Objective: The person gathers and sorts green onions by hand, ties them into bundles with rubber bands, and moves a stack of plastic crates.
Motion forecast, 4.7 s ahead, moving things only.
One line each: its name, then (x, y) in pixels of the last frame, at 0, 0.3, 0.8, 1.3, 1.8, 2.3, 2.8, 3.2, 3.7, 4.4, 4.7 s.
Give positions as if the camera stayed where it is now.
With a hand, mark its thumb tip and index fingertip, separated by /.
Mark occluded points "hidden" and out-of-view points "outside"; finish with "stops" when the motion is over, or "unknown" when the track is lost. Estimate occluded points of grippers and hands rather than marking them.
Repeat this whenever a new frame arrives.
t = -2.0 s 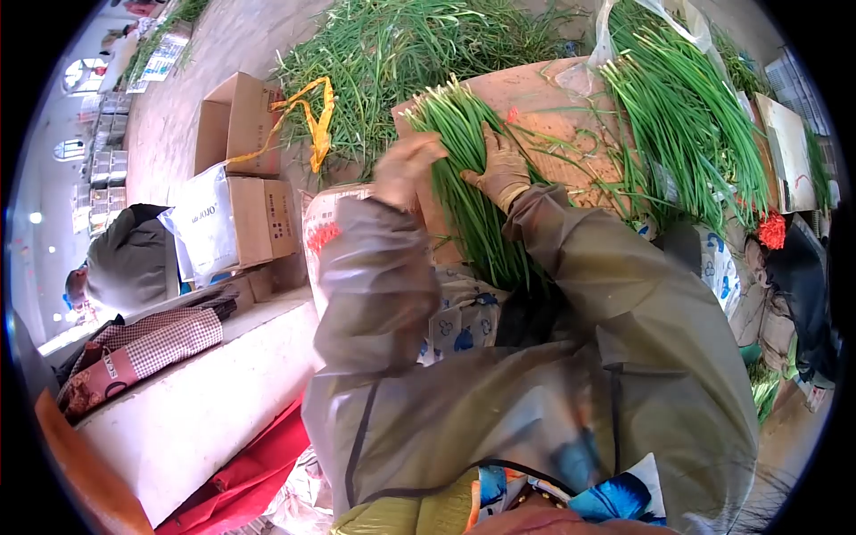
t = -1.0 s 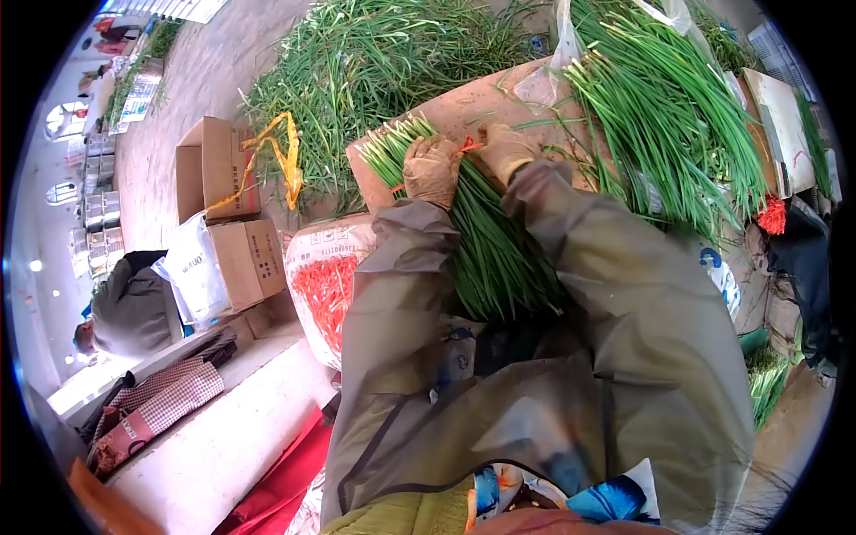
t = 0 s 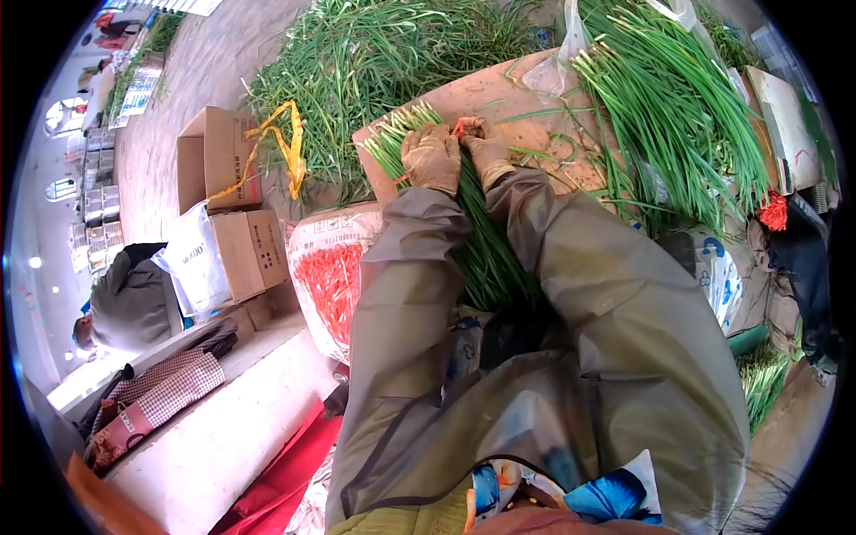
large bundle of green onions: (471, 211) (473, 212) (471, 212) (472, 214) (477, 210) (470, 214) (471, 206) (466, 207) (553, 235) (588, 228) (494, 211)
red tie band: (457, 132) (459, 136) (463, 134) (464, 134) (455, 135) (444, 140) (428, 156) (426, 153) (425, 177) (441, 211) (479, 146)
left hand: (454, 138)/(446, 127) (458, 142)/(448, 128) (455, 141)/(447, 128) (460, 142)/(450, 129) (459, 141)/(447, 131) (456, 163)/(422, 132) (446, 177)/(382, 160) (447, 195)/(427, 181) (482, 215)/(512, 184) (504, 224)/(537, 185) (502, 254)/(507, 222)
right hand: (460, 135)/(458, 123) (462, 137)/(456, 124) (457, 138)/(461, 134) (462, 140)/(462, 129) (456, 133)/(453, 131) (451, 118)/(450, 122) (440, 93)/(437, 96) (468, 217)/(473, 178) (515, 212)/(494, 161) (507, 202)/(486, 167) (514, 230)/(519, 181)

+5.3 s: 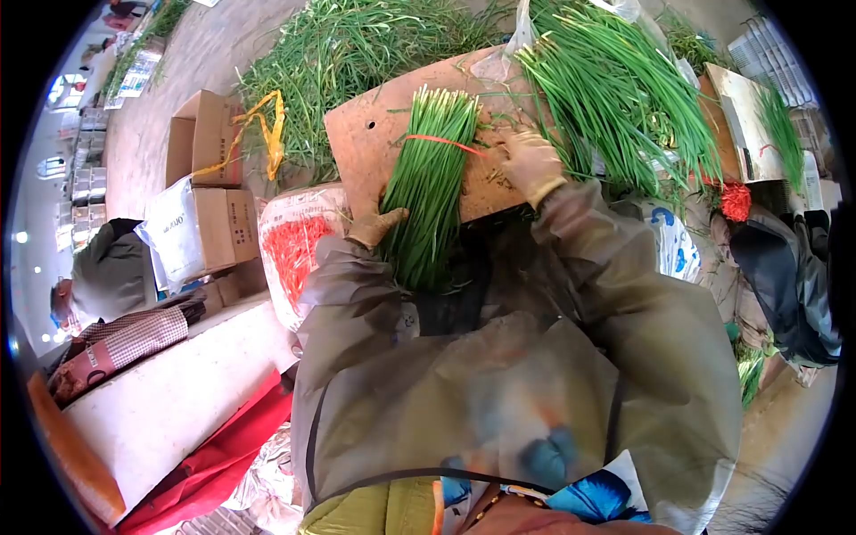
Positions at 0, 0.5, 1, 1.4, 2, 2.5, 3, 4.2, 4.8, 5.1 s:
large bundle of green onions: (428, 187) (416, 149) (431, 132) (400, 144) (363, 200) (457, 181) (467, 328) (477, 357) (597, 309) (587, 256)
red tie band: (439, 140) (439, 143) (427, 152) (409, 149) (442, 261) (491, 275) (493, 319) (487, 314) (536, 331) (535, 304)
left hand: (406, 213)/(396, 182) (462, 156)/(401, 122) (467, 151)/(402, 132) (445, 153)/(383, 138) (414, 195)/(365, 133) (464, 208)/(450, 148) (421, 216)/(469, 184) (456, 243)/(480, 209) (512, 267)/(487, 203) (511, 235)/(483, 182)
right hand: (491, 156)/(502, 147) (447, 140)/(444, 154) (279, 159)/(291, 159) (490, 237)/(488, 261) (422, 195)/(433, 132) (462, 180)/(447, 123) (572, 232)/(554, 228) (581, 256)/(564, 216) (591, 200)/(592, 144) (585, 165)/(581, 125)

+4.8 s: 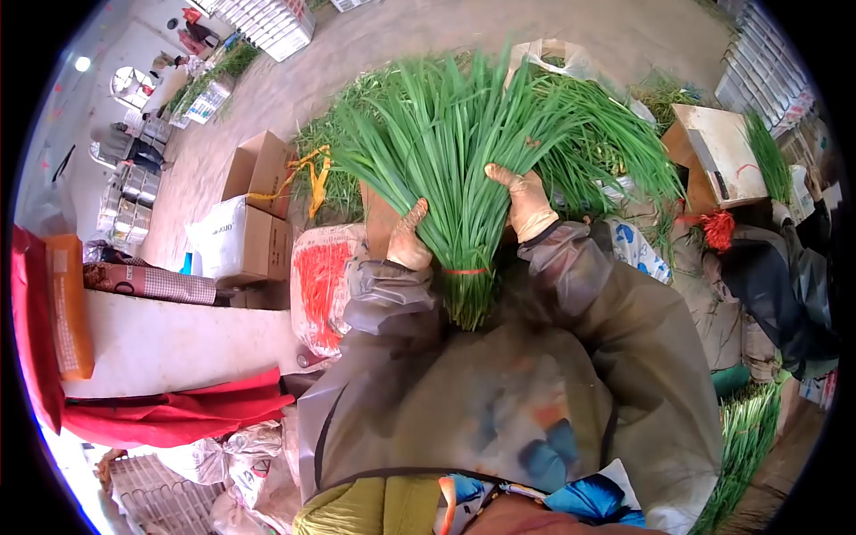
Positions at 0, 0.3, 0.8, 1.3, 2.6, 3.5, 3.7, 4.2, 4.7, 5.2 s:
large bundle of green onions: (461, 194) (461, 186) (445, 190) (445, 180) (347, 234) (398, 499) (407, 504) stops
red tie band: (467, 272) (470, 258) (460, 250) (456, 215) (393, 288) (382, 476) hidden hidden hidden hidden
left hand: (432, 201)/(427, 177) (437, 190)/(429, 169) (421, 194)/(418, 182) (410, 177)/(413, 167) (331, 258)/(344, 231) (378, 486)/(382, 476) (367, 455)/(374, 453) (383, 226)/(377, 216) (465, 204)/(452, 183) (513, 290)/(518, 276)
right hand: (490, 171)/(499, 146) (498, 161)/(504, 143) (553, 109)/(562, 104) (466, 206)/(456, 207) (377, 272)/(370, 234) (472, 191)/(471, 185) (491, 215)/(492, 211) (494, 176)/(497, 159) (478, 166)/(472, 155) (523, 222)/(521, 214)

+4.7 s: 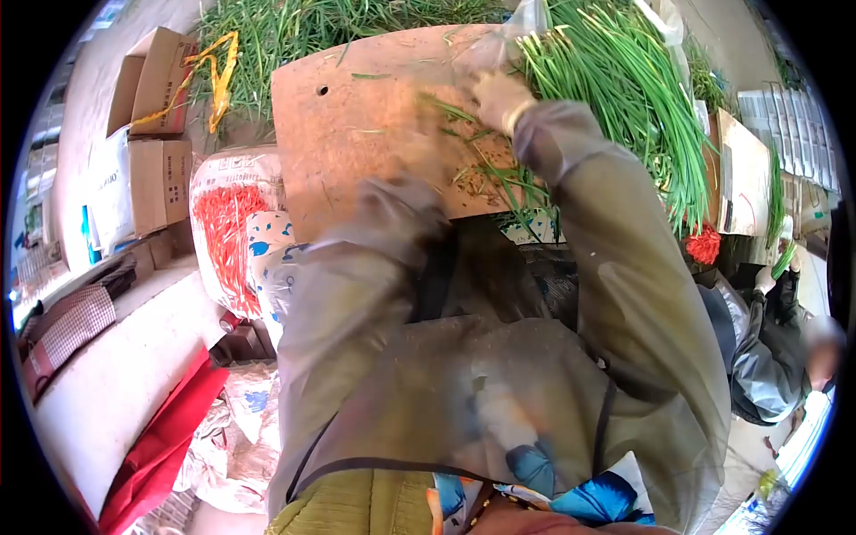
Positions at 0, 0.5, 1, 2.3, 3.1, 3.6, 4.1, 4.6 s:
small bunch of green onions: hidden (558, 103) (551, 86) (507, 158) (499, 123) (539, 123) (445, 100) (462, 212)
left hand: (434, 146)/(420, 114) (487, 289)/(495, 267) (508, 252)/(508, 230) (536, 157)/(543, 127) (497, 139)/(525, 114) (458, 98)/(549, 99) (501, 162)/(495, 143) (445, 330)/(452, 299)
right hand: (471, 103)/(463, 80) (534, 235)/(531, 217) (555, 112)/(585, 83) (523, 131)/(521, 121) (535, 207)/(528, 149) (500, 106)/(531, 104) (554, 159)/(526, 149) (524, 79)/(494, 81)

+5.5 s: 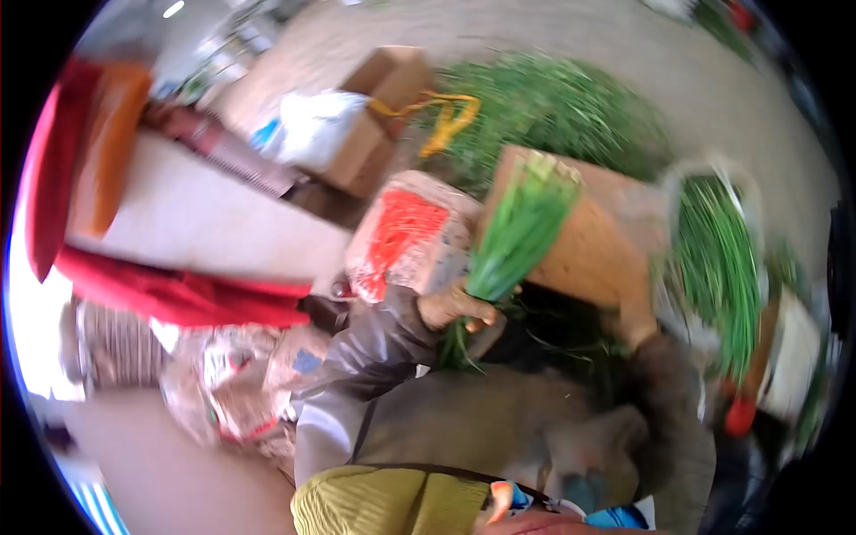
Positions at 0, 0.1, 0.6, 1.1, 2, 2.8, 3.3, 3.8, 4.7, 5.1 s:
small bunch of green onions: (515, 241) (535, 261) (562, 338) (557, 353) (557, 347) (554, 347) (552, 347) (547, 354) (557, 329) (542, 274)
left hand: (497, 318)/(515, 290) (505, 338)/(528, 312) (509, 388)/(520, 372) (504, 393)/(523, 360) (498, 365)/(535, 338) (486, 357)/(526, 335) (484, 365)/(522, 337) (490, 371)/(523, 338) (511, 375)/(526, 363) (514, 328)/(519, 330)
right hand: (612, 304)/(612, 284) (635, 266)/(632, 251) (688, 313)/(680, 301) (645, 338)/(655, 319) (644, 341)/(656, 332) (652, 335)/(656, 312) (614, 352)/(616, 350) (627, 335)/(630, 331) (654, 297)/(653, 295) (607, 288)/(598, 269)

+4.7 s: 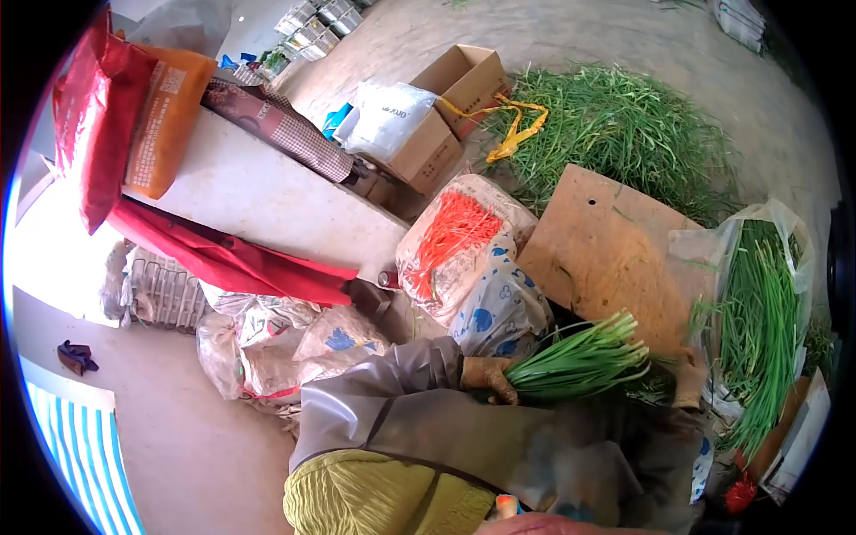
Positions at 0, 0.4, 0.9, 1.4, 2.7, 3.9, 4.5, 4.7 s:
small bunch of green onions: (572, 366) (567, 309) (565, 311) (568, 318) (575, 401) (635, 440) (692, 431) (623, 429)
left hand: (514, 402)/(534, 393) (524, 358)/(531, 361) (524, 363)/(529, 365) (525, 370)/(529, 371) (504, 428)/(510, 422) (572, 453)/(582, 438) (604, 421)/(646, 373) (618, 392)/(662, 369)
right hand: (686, 352)/(686, 349) (633, 336)/(631, 313) (657, 346)/(667, 335) (678, 317)/(668, 321) (661, 369)/(677, 364) (591, 474)/(575, 451) (633, 479)/(662, 456) (589, 466)/(649, 442)

